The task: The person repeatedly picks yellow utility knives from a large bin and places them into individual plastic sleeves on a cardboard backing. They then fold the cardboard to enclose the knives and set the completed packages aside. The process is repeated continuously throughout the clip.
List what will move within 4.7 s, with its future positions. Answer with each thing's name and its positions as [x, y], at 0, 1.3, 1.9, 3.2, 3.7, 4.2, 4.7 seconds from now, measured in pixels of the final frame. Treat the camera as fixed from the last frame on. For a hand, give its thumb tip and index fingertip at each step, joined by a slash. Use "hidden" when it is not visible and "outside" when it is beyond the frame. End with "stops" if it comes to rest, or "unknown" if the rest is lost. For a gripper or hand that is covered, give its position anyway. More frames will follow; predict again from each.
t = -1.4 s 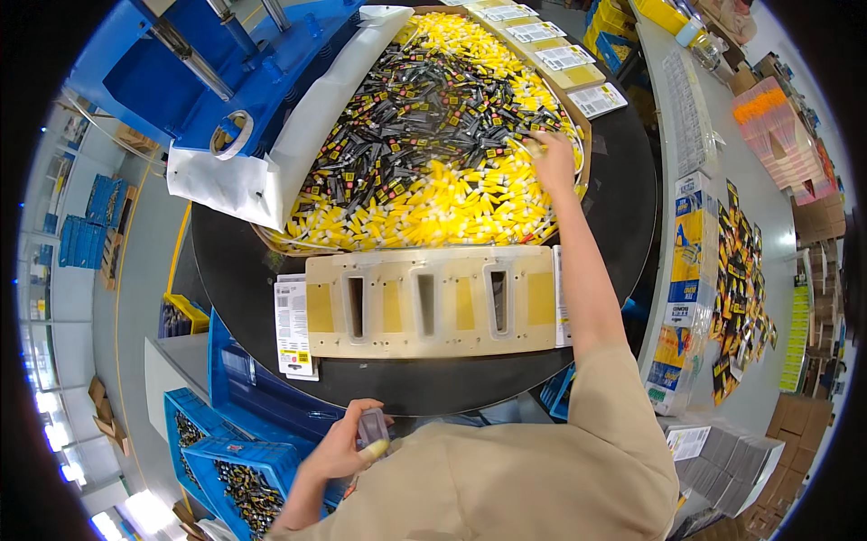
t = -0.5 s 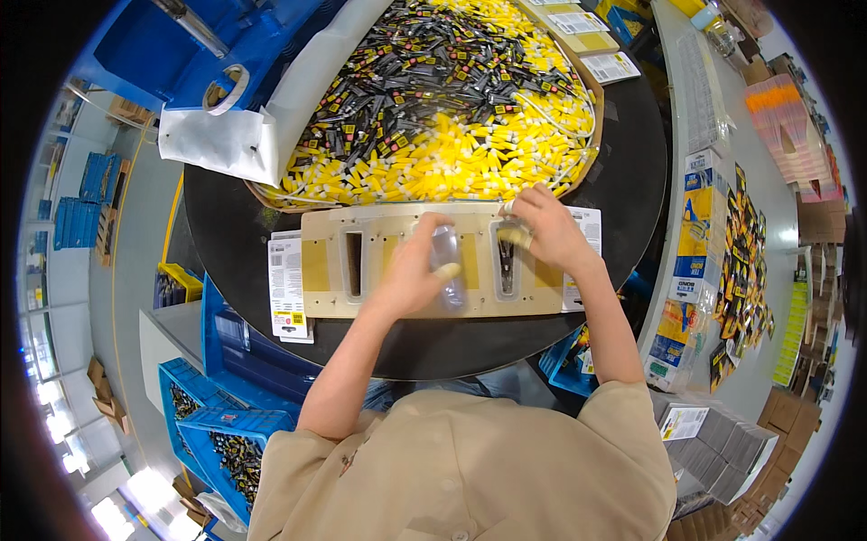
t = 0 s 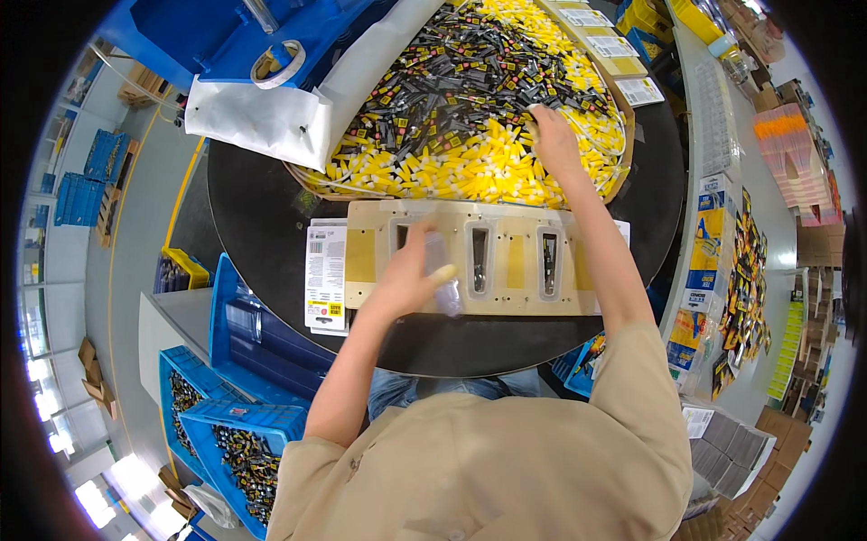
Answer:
tan three-slot fixture: [477, 258] [477, 258] [477, 258] [477, 258] [477, 258] [477, 258] [347, 241]
tan three-slot fixture: [604, 38] [604, 38] [604, 38] [604, 38] [604, 38] [604, 38] [651, 118]
stack of clear plastic blisters: [443, 275] hidden hidden [293, 300] [343, 309] hidden hidden
white printed backing card: [612, 46] [612, 46] [612, 46] [612, 46] [612, 46] [612, 46] [648, 136]
white printed backing card: [585, 18] hidden hidden hidden hidden hidden [640, 96]
white printed backing card: hidden hidden hidden [322, 271] [386, 264] [401, 269] [276, 194]
white printed backing card: hidden hidden hidden [529, 270] [474, 273] [474, 273] [333, 229]
white printed backing card: hidden hidden hidden [565, 265] [548, 280] [544, 274] [378, 275]
small black tube: [531, 115] [478, 252] [478, 252] [478, 252] hidden hidden hidden
yellow nozzle cap: hidden [525, 169] [477, 278] [477, 278] hidden hidden hidden
left hand: [456, 267]/[430, 223] [445, 154]/[443, 143] [405, 252]/[393, 248] [321, 270]/[290, 249] [371, 267]/[356, 237] [413, 275]/[407, 228] [326, 235]/[342, 201]
right hand: [528, 124]/[527, 109] [524, 182]/[525, 172] [550, 291]/[554, 275] [568, 283]/[576, 268] [554, 275]/[567, 241] [668, 245]/[660, 261] [541, 349]/[537, 349]

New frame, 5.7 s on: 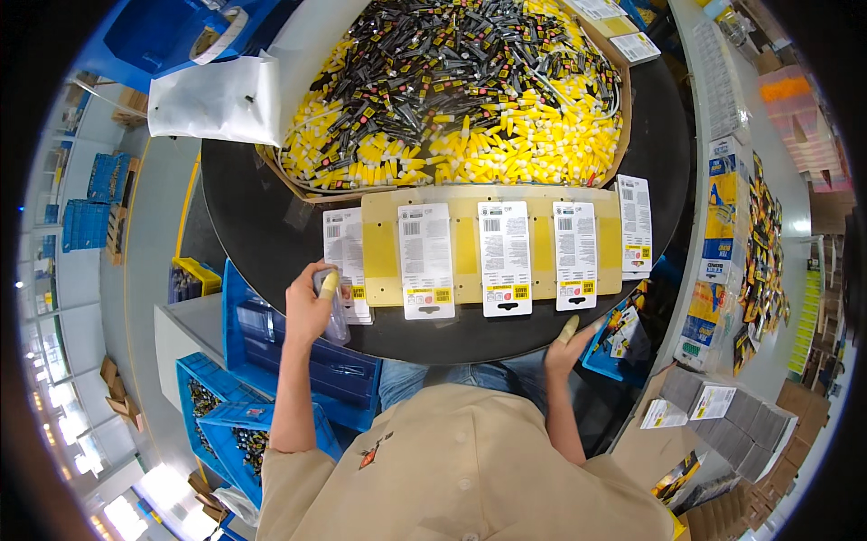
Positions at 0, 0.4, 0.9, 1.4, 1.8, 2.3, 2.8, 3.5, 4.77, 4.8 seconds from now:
stack of clear plastic blisters: [332, 306] [343, 289] [527, 247] [553, 252] [490, 259] [430, 259] hidden hidden [375, 299] [366, 295]
white printed backing card: [505, 258] [512, 240] hidden hidden hidden hidden hidden hidden hidden hidden
white printed backing card: [576, 256] [491, 260] [679, 167] hidden hidden hidden hidden hidden hidden hidden
small black tube: hidden hidden hidden hidden [594, 191] [570, 235] stops
small black tube: hidden hidden hidden hidden hidden hidden [501, 211] [499, 235] stops
left hand: [332, 280]/[330, 266] [323, 249]/[321, 228] [532, 254]/[530, 196] [569, 252]/[548, 219] [512, 247]/[488, 212] [443, 239]/[426, 212] [376, 179]/[387, 158] [396, 238]/[425, 221] [410, 267]/[393, 250] [402, 262]/[383, 244]
right hand: [576, 317]/[602, 310] [511, 302]/[494, 282] [692, 205]/[687, 202] [603, 86]/[608, 87] [593, 207]/[590, 189] [491, 127]/[488, 118] [503, 205]/[502, 184] [530, 139]/[528, 132] [573, 272]/[576, 261] [572, 274]/[576, 263]

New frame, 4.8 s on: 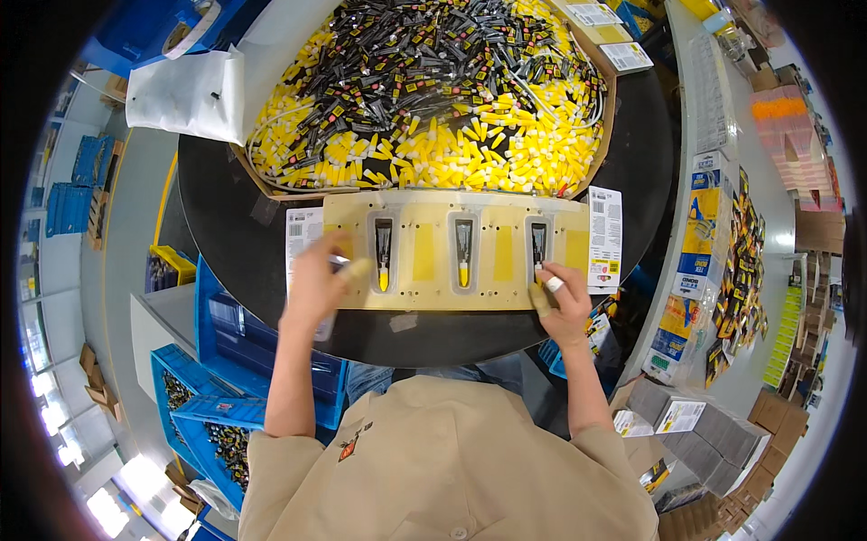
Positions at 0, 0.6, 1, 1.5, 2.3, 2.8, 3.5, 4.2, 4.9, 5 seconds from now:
tan three-slot fixture: hidden hidden hidden hidden hidden [212, 159] [593, 19] stops
tan three-slot fixture: [461, 250] [461, 250] [461, 250] [461, 250] [303, 236] [558, 213] hidden hidden hidden hidden
tan three-slot fixture: [597, 22] [597, 22] [597, 22] [597, 22] [628, 85] [565, 148] [461, 253] stops
stack of clear plastic blisters: [329, 298] [326, 316] hidden hidden [308, 273] [418, 358] [274, 310] [524, 278] [518, 262] [492, 263]
white printed backing card: [593, 15] [593, 15] hidden hidden [635, 116] [528, 242] [391, 267] hidden hidden hidden
white printed backing card: hidden hidden hidden hidden [630, 76] [582, 211] [472, 265] hidden hidden hidden
white printed backing card: hidden hidden hidden hidden [623, 44] [625, 189] [545, 259] [694, 201] hidden hidden
white printed backing card: [303, 250] [373, 261] [385, 262] [368, 262] [243, 194] hidden hidden hidden hidden hidden
white printed backing card: hidden [612, 232] [479, 263] [449, 267] [285, 219] hidden hidden hidden hidden hidden
white printed backing card: hidden hidden [504, 255] [522, 272] [338, 269] hidden hidden hidden hidden hidden
small black tube: hidden hidden hidden hidden hidden hidden hidden hidden [549, 144] [545, 201]
left hand: [365, 266]/[348, 246] [355, 276]/[349, 262] [395, 289]/[394, 228] [438, 285]/[453, 230] [335, 241]/[329, 206] [425, 331]/[433, 319] [269, 279]/[272, 265] [526, 281]/[535, 225] [527, 261]/[512, 221] [503, 266]/[490, 227]
right hand: [539, 284]/[543, 273] [622, 229]/[633, 215] [505, 258]/[514, 245] [530, 270]/[534, 237] [520, 339]/[516, 332] [621, 266]/[629, 269] [524, 312]/[532, 283] [694, 235]/[686, 234] [542, 141]/[544, 123] [543, 195]/[543, 177]

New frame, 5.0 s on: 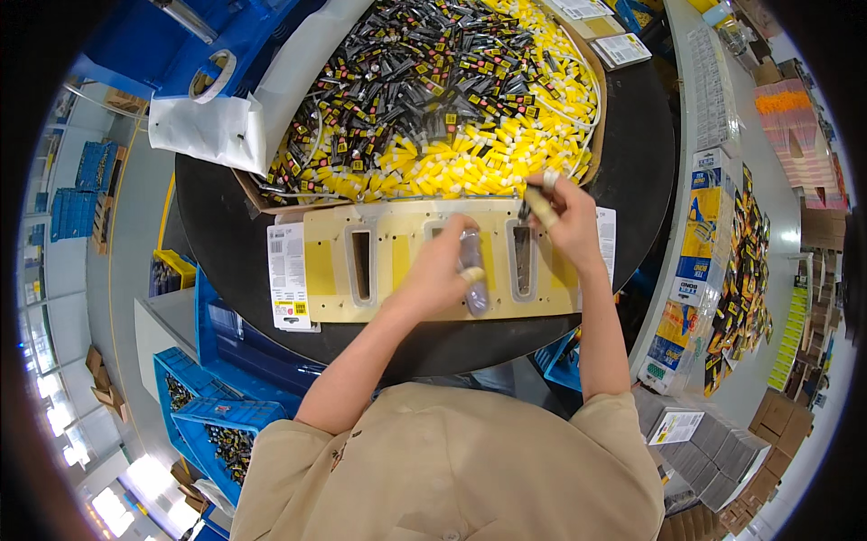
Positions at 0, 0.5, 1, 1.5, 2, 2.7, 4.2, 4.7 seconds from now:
stack of clear plastic blisters: [473, 270] [414, 278] [339, 273] hidden hidden hidden hidden hidden
white printed backing card: hidden hidden hidden hidden hidden [288, 257] [363, 279] [365, 276]
small black tube: [527, 206] [521, 252] [521, 252] [521, 252] [521, 252] [521, 252] hidden hidden
left hand: [484, 274]/[471, 234] [418, 273]/[406, 237] [354, 250]/[334, 224] [376, 148]/[362, 141] [375, 272]/[352, 247] [422, 136]/[416, 133] [371, 296]/[361, 252] [399, 275]/[383, 230]
right hand: [525, 199]/[526, 180] [476, 112]/[478, 97] [438, 238]/[450, 210] [508, 138]/[516, 127] [471, 231]/[458, 218] [528, 297]/[518, 288] [529, 278]/[538, 246] [657, 229]/[650, 240]

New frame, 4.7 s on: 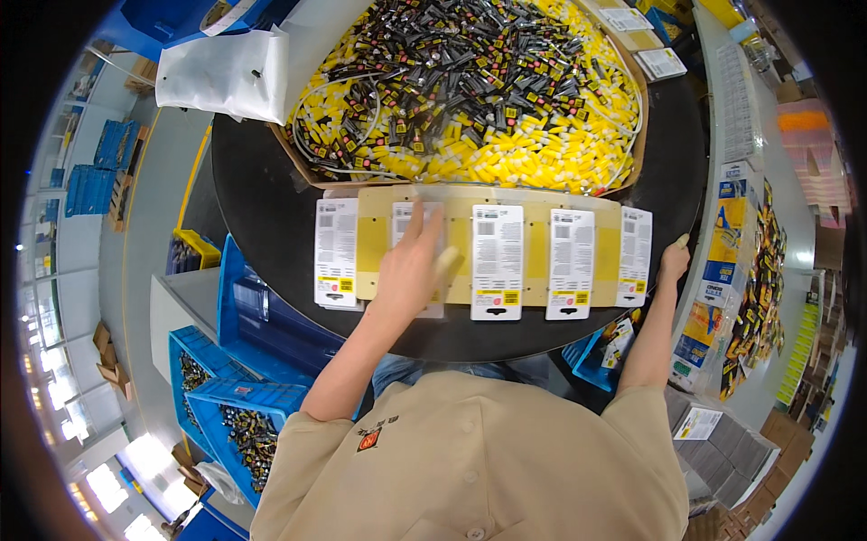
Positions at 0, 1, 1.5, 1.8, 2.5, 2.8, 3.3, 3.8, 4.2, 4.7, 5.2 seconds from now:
tan three-slot fixture: [627, 24] [586, 211] [488, 237] stops
tan three-slot fixture: hidden outside [614, 9] stops
tan three-slot fixture: [493, 248] [242, 142] hidden hidden hidden hidden hidden hidden hidden hidden hidden
stack of clear plastic blisters: hidden [441, 341] [325, 297] [308, 275] [563, 256] [539, 253] [499, 249] [438, 250] [388, 247] hidden hidden
white printed backing card: [625, 19] [549, 239] [424, 249] [424, 249] hidden hidden hidden hidden hidden hidden hidden
white printed backing card: hidden [607, 210] [505, 249] [516, 231] hidden hidden hidden hidden hidden hidden hidden
white printed backing card: hidden [648, 188] [575, 249] [481, 253] [767, 217] hidden hidden hidden hidden hidden hidden
small black tube: hidden hidden hidden hidden hidden hidden [597, 145] [564, 233] stops
left hand: [453, 258]/[440, 211] [451, 315]/[455, 305] [323, 267]/[327, 262] [292, 245]/[290, 225] [570, 257]/[573, 216] [576, 248]/[559, 212] [515, 235]/[495, 201] [448, 238]/[429, 204] [408, 221]/[384, 199] [391, 117]/[400, 113] [436, 236]/[412, 208]
right hand: [685, 234]/[677, 245] [654, 263]/[659, 268] [583, 310]/[617, 299] [503, 307]/[493, 282] [720, 185]/[716, 184] [559, 88]/[556, 76] [578, 149]/[584, 138] [544, 106]/[546, 96] [522, 101]/[528, 98] [478, 204]/[515, 212] [485, 128]/[492, 120]

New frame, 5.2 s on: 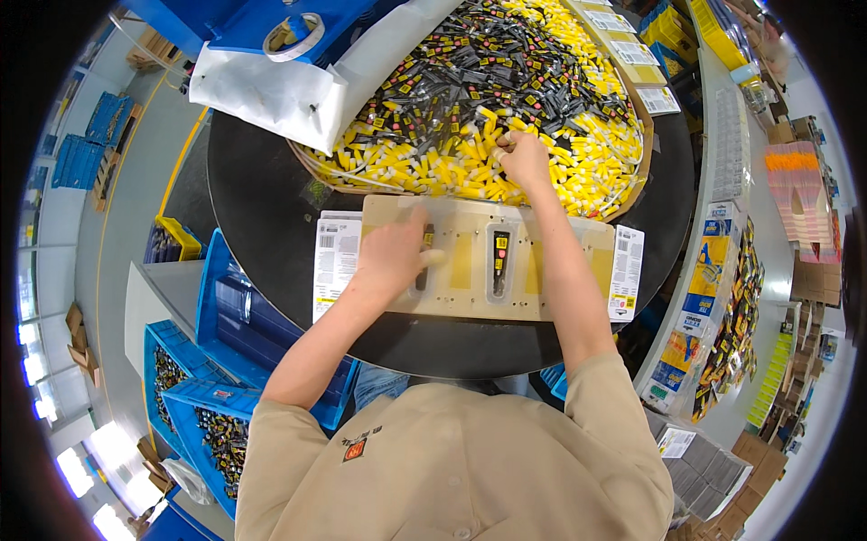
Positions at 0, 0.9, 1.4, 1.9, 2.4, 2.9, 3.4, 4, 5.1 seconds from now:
round black turntable: [450, 160] [450, 160] [450, 160] [450, 160] [450, 160] [450, 160] [458, 155] [483, 154] [462, 150]
cardboard tray of black tubes and yellow caps: [485, 111] [485, 111] [485, 111] [485, 111] [485, 111] [485, 111] [483, 111] [490, 126] [499, 89]
tan three-slot fixture: [496, 260] [496, 260] [496, 260] [496, 260] [496, 260] [496, 260] [455, 256] [281, 196] hidden
tan three-slot fixture: [627, 46] [627, 46] [627, 46] [627, 46] [627, 46] [627, 46] [650, 76] [656, 204] [495, 268]
stack of clear plastic blisters: hidden [399, 252] hidden hidden hidden [351, 284] [350, 257] [351, 222] [331, 297]
white printed backing card: [634, 53] [634, 53] [634, 53] [634, 53] [634, 53] [634, 53] [650, 77] [638, 224] [427, 273]
white printed backing card: hidden hidden hidden hidden hidden hidden hidden [660, 190] [502, 279]
white printed backing card: hidden hidden hidden hidden hidden hidden hidden [679, 161] [502, 287]
white printed backing card: hidden hidden hidden [331, 265] [327, 262] [401, 264] [374, 246] hidden hidden
white printed backing card: hidden hidden hidden [622, 274] [480, 272] [475, 277] [460, 274] hidden hidden
white printed backing card: hidden hidden hidden hidden [511, 269] [546, 285] [522, 284] [277, 193] hidden
left hand: [442, 257]/[420, 226] [415, 251]/[408, 223] [450, 161]/[457, 159] [391, 294]/[418, 283] [314, 258]/[300, 241] [373, 247]/[364, 216] [437, 290]/[444, 243] [366, 212]/[355, 177] [324, 263]/[318, 235]
right hand: [493, 153]/[500, 145] [545, 298]/[550, 286] [587, 295]/[582, 280] [636, 268]/[645, 257] [518, 259]/[534, 241] [553, 276]/[569, 243] [662, 280]/[650, 288] [585, 346]/[575, 338] [499, 328]/[497, 305]

